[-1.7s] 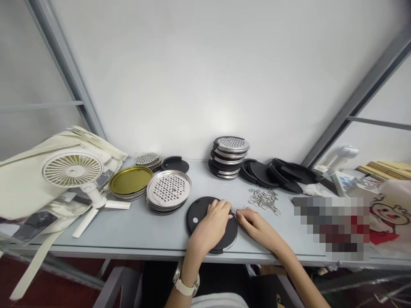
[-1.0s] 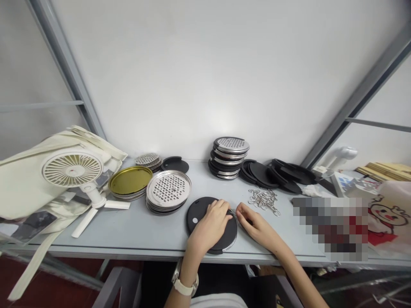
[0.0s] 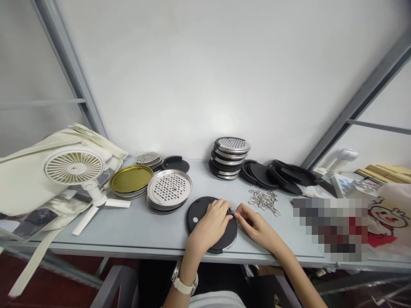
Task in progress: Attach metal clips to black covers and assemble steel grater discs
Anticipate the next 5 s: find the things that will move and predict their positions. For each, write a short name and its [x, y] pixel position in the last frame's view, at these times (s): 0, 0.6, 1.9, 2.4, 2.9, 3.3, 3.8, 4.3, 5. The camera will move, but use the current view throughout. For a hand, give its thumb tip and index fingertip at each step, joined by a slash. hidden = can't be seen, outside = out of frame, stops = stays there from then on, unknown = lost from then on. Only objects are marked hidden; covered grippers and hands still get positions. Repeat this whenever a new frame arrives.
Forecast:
right hand: [236, 214]/[239, 221] [236, 215]/[240, 223] [235, 215]/[242, 228] stops

